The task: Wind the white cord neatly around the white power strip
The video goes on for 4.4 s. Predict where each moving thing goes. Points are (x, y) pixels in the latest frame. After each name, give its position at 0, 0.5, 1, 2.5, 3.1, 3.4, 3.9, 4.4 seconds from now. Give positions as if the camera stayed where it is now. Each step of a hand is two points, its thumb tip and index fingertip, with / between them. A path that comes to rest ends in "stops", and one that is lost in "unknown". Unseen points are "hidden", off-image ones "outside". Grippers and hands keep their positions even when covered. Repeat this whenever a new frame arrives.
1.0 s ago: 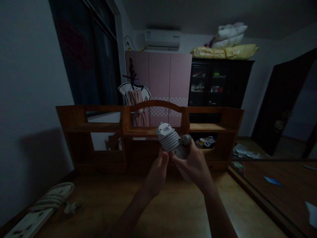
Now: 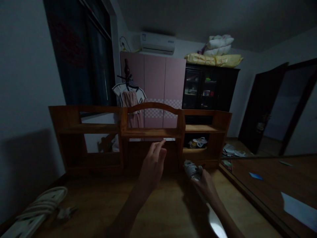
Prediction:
left hand: (164, 149)/(168, 140) (166, 150)/(166, 141) (157, 145)/(157, 139) (158, 146)/(157, 139) stops
right hand: (195, 178)/(197, 173) (192, 182)/(194, 175) (193, 178)/(200, 170) (185, 173)/(193, 170) (187, 171)/(192, 168) (187, 171)/(193, 169) (187, 172)/(193, 173) (186, 172)/(192, 172)

